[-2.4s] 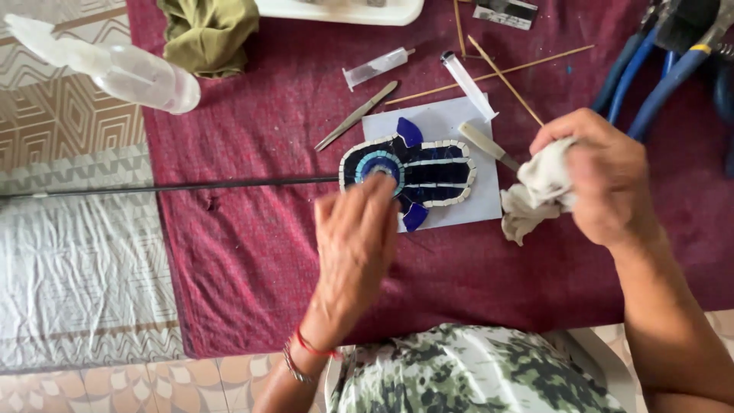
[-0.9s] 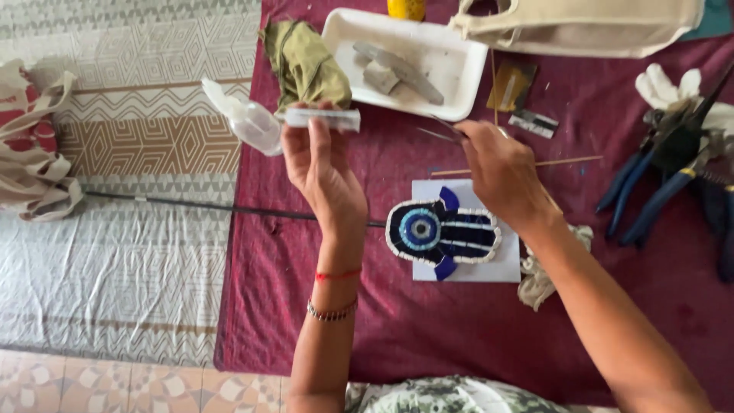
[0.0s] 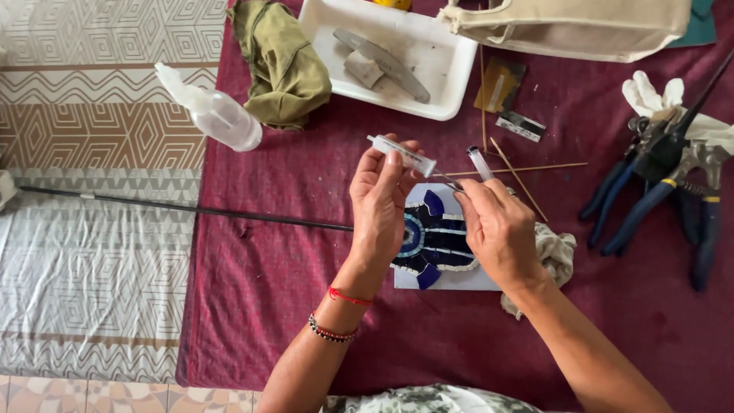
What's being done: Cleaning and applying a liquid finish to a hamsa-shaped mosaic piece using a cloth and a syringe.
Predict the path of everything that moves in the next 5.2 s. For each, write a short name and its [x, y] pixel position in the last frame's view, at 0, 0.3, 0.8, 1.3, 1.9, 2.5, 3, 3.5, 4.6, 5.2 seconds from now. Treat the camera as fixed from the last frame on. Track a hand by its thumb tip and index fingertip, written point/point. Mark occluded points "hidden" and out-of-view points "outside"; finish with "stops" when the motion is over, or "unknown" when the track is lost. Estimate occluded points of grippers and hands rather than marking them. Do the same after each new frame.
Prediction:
clear syringe barrel: [403, 156] [409, 157] [432, 170] [435, 171] [442, 176] [441, 178] [437, 176] [431, 173] [402, 157] [392, 153]
metal tweezers: [454, 185] [452, 187] [464, 188] [468, 189] [476, 193] [475, 196] [472, 195] [469, 193] [463, 187] [455, 176]
left hand: [392, 154]/[394, 140] [405, 159]/[401, 138] [428, 171]/[422, 151] [433, 173]/[426, 152] [438, 177]/[432, 156] [435, 177]/[432, 154] [430, 174]/[427, 152] [423, 172]/[421, 153] [395, 155]/[391, 143] [382, 149]/[382, 139]
right hand: [457, 196]/[459, 183] [457, 193]/[458, 178] [462, 189]/[471, 182] [467, 187]/[470, 185] [474, 186]/[479, 192] [476, 190]/[479, 196] [476, 192]/[480, 199] [473, 193]/[477, 201] [468, 191]/[476, 190] [466, 180]/[471, 174]

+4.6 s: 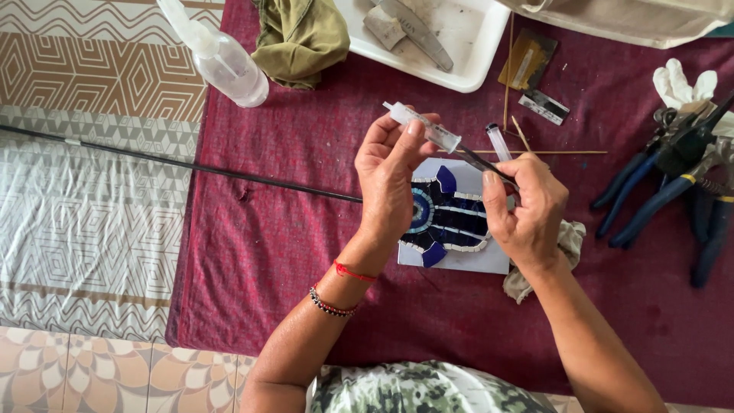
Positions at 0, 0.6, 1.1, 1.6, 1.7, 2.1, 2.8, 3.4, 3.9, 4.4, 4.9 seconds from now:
clear syringe barrel: [424, 127] [413, 122] [405, 120] [387, 113] [389, 112] [405, 129] stops
metal tweezers: [487, 165] [481, 152] [478, 150] [487, 131] [492, 126] [509, 114] [468, 137] [404, 133] [432, 156] [447, 174] [446, 173]
left hand: [417, 125]/[412, 112] [403, 117]/[402, 107] [390, 113]/[393, 108] [387, 108]/[376, 99] [394, 117]/[379, 90] [401, 139]/[392, 99] [491, 173]/[495, 144] [405, 163]/[407, 156] [414, 184]/[416, 163] [429, 197]/[425, 181] [429, 196]/[426, 177]
right hand: [489, 170]/[496, 170] [490, 159]/[495, 153] [494, 156]/[498, 149] [513, 142]/[510, 134] [522, 142]/[517, 139] [530, 147]/[524, 141] [482, 175]/[483, 163] [521, 178]/[521, 176] [526, 212]/[514, 205] [488, 204]/[479, 199] [490, 207]/[482, 204]

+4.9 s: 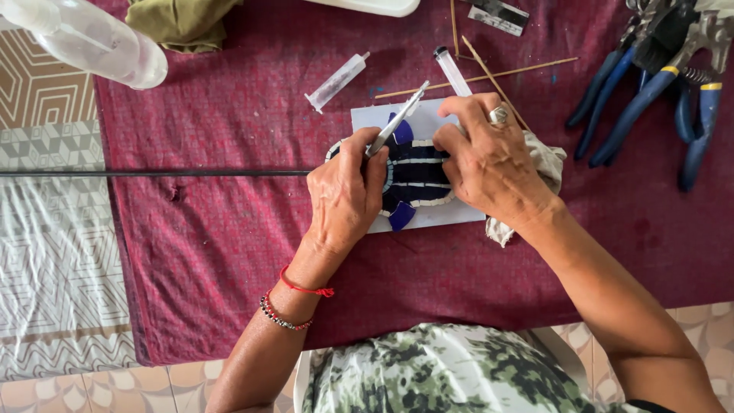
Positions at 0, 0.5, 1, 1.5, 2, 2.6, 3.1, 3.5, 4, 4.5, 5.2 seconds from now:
small white-handled knife: [469, 139] [469, 139] [469, 139] [482, 136] [543, 85] [475, 119] [464, 114] [466, 113] [458, 128] [462, 172] [478, 121]
right hand: [455, 149]/[445, 147] [449, 129]/[445, 147] [506, 100]/[498, 85] [472, 159]/[481, 130] [546, 78]/[536, 75] [463, 120]/[474, 111] [455, 118]/[459, 109] [458, 115]/[462, 106] [442, 136]/[447, 134] [461, 144]/[435, 140] [447, 131]/[454, 127]

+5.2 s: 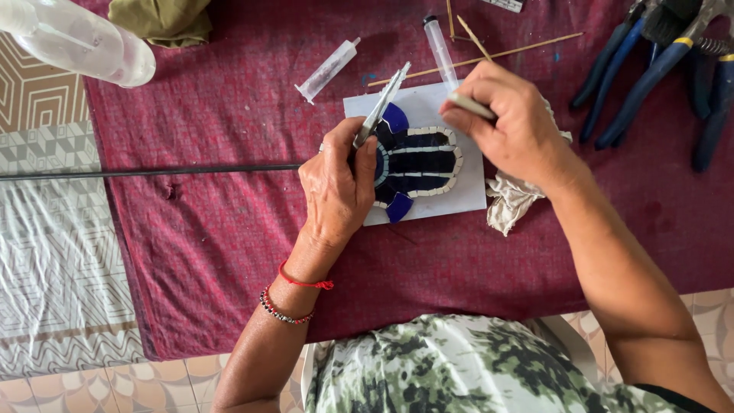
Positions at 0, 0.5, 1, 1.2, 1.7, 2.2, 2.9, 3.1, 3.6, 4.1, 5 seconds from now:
metal tweezers: [381, 106] [381, 107] [381, 106] [380, 107] [382, 106] [382, 106] [383, 106] [383, 106] [386, 109] [409, 120] [396, 113]
small white-handled knife: [473, 107] [459, 93] [482, 78] [486, 86] [457, 156] [459, 146] [458, 138] [451, 143] [440, 201] [551, 148] [482, 158]
syringe plunger with black tip: [442, 55] [442, 55] [451, 35] [461, 41] stops
left hand: [369, 142]/[359, 123] [368, 142]/[360, 124] [367, 141]/[359, 123] [368, 142]/[358, 124] [370, 143]/[361, 121] [370, 143]/[361, 121] [371, 143]/[362, 121] [370, 143]/[361, 121] [372, 145]/[365, 123] [380, 140]/[380, 126] [369, 140]/[366, 121]
right hand: [442, 119]/[449, 114] [433, 101]/[441, 97] [453, 74]/[454, 64] [457, 82]/[464, 74] [445, 148]/[436, 137] [434, 149]/[439, 135] [432, 134]/[444, 135] [436, 132]/[446, 134] [423, 161]/[451, 179] [585, 130]/[503, 105] [551, 106]/[522, 108]

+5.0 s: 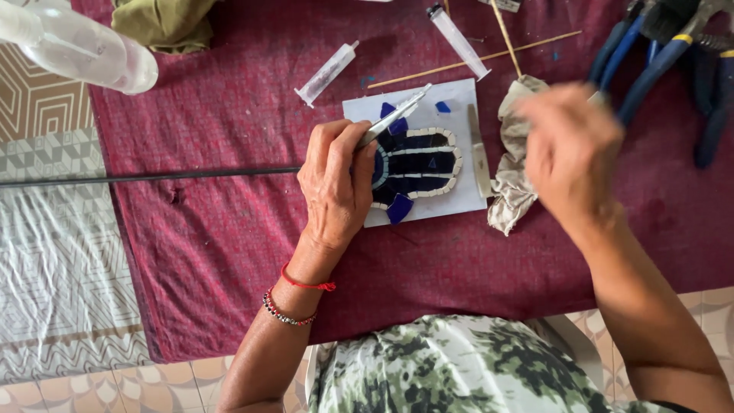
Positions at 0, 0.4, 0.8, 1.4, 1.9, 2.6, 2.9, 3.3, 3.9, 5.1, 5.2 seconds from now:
wooden skewer: [507, 39] [506, 37] [596, 34] [514, 138] [501, 146] [498, 140] [509, 130] [502, 118] [491, 119] outside outside
right hand: [548, 106]/[520, 108] [523, 67]/[527, 66] [607, 29]/[658, 12] [505, 144]/[505, 139] [528, 141]/[521, 149] [517, 149]/[512, 143] [533, 135]/[523, 133] [526, 119]/[514, 121] [517, 126]/[506, 124] outside outside

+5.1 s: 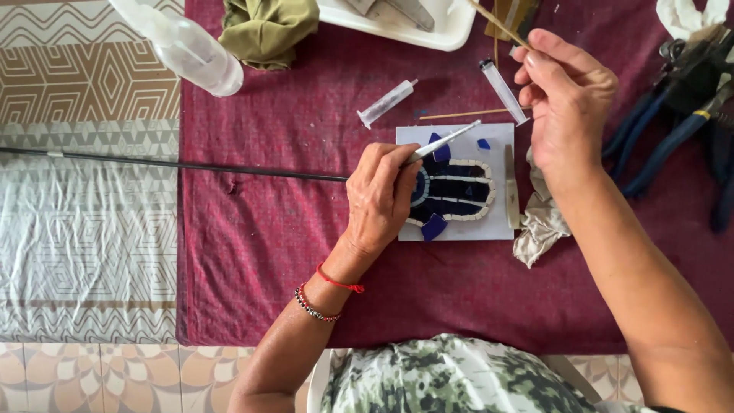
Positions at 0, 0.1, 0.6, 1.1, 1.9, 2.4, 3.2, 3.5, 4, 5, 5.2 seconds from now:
metal tweezers: [439, 143] [442, 144] [439, 144] [441, 145] [441, 144] [417, 128] [411, 125] [410, 126] [413, 125] stops
wooden skewer: [522, 41] [521, 37] [491, 3] [479, 2] [490, 45] [518, 98] [477, 154] [483, 150] [496, 139] stops
left hand: [414, 160]/[415, 148] [416, 161]/[417, 149] [415, 160]/[417, 148] [415, 160]/[417, 148] [416, 162]/[416, 149] [400, 153]/[398, 145] [396, 150]/[394, 139] [392, 153]/[391, 142] [394, 153]/[393, 143] stops
right hand: [527, 57]/[533, 37] [524, 42]/[523, 21] outside/[481, 13] [497, 7]/[477, 4] [506, 43]/[488, 62] [560, 110]/[559, 123] [500, 161]/[501, 170] [505, 160]/[509, 169] [519, 151]/[522, 163] [523, 152]/[527, 162] [526, 152]/[529, 161]

